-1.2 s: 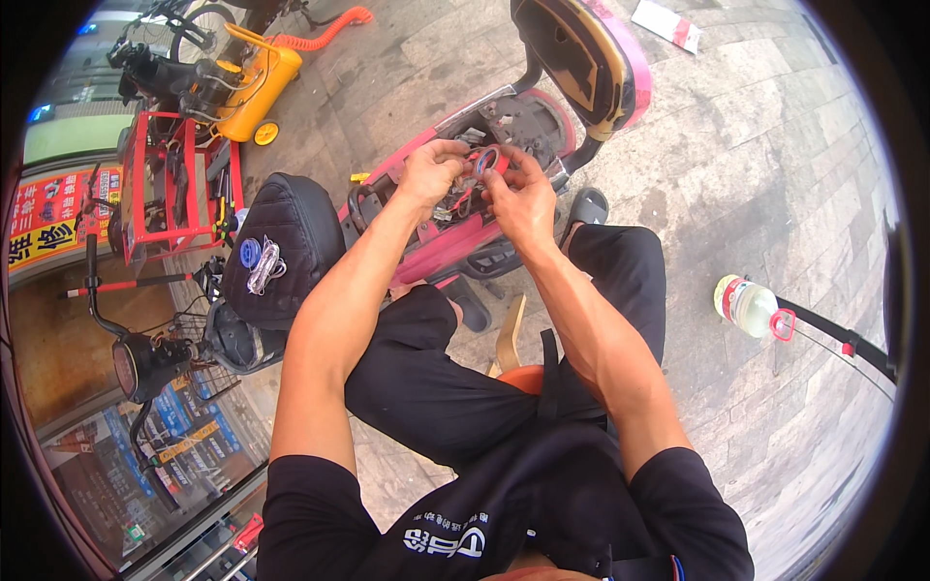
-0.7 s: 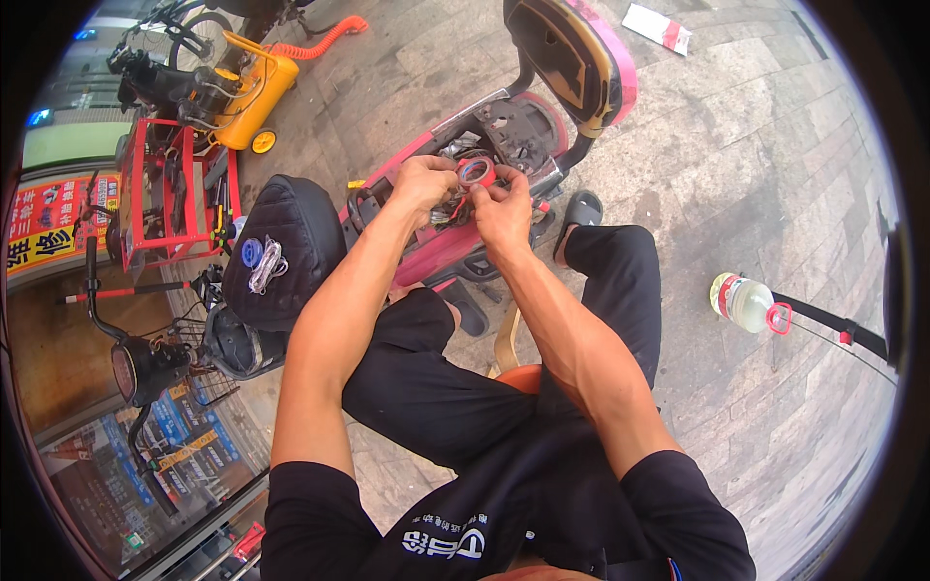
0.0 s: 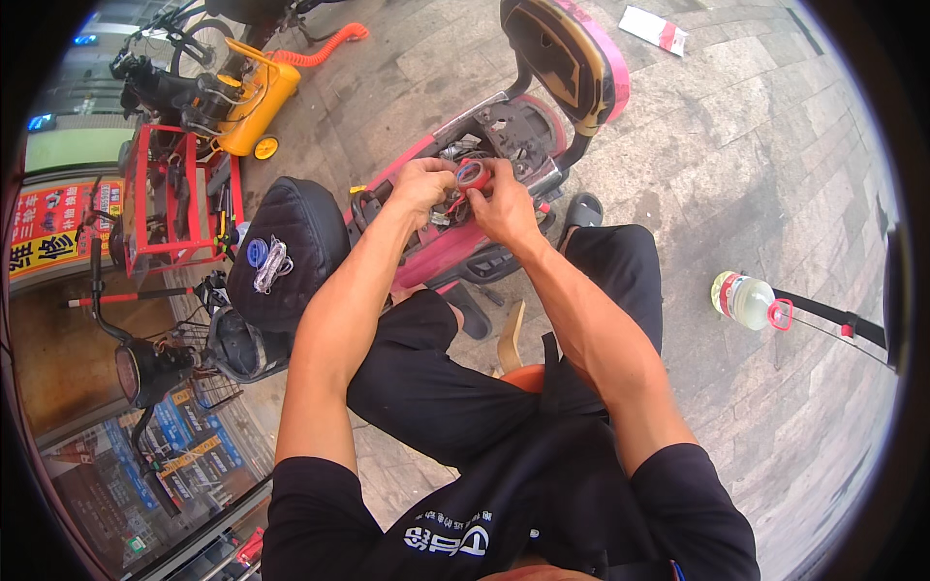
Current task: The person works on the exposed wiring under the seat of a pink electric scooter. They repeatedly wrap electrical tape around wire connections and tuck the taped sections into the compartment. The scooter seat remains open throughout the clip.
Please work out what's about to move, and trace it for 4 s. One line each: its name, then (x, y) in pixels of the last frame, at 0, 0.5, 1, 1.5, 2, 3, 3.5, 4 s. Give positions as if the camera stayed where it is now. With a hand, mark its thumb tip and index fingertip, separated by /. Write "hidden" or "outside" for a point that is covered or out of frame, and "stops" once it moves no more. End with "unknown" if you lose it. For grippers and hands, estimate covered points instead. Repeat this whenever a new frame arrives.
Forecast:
red electrical tape roll: (472, 174) (472, 171) (470, 165) hidden hidden (467, 144) (472, 146) (487, 162)
red and black scooter wires: (456, 198) (459, 193) (457, 194) (460, 190) (469, 176) (475, 173) (471, 177) (460, 184)
right hand: (470, 189)/(487, 163) (473, 188)/(481, 180) (474, 188)/(479, 174) (476, 185)/(476, 145) (466, 149)/(455, 139) (471, 140)/(467, 129) (477, 146)/(476, 134) (490, 176)/(499, 144)

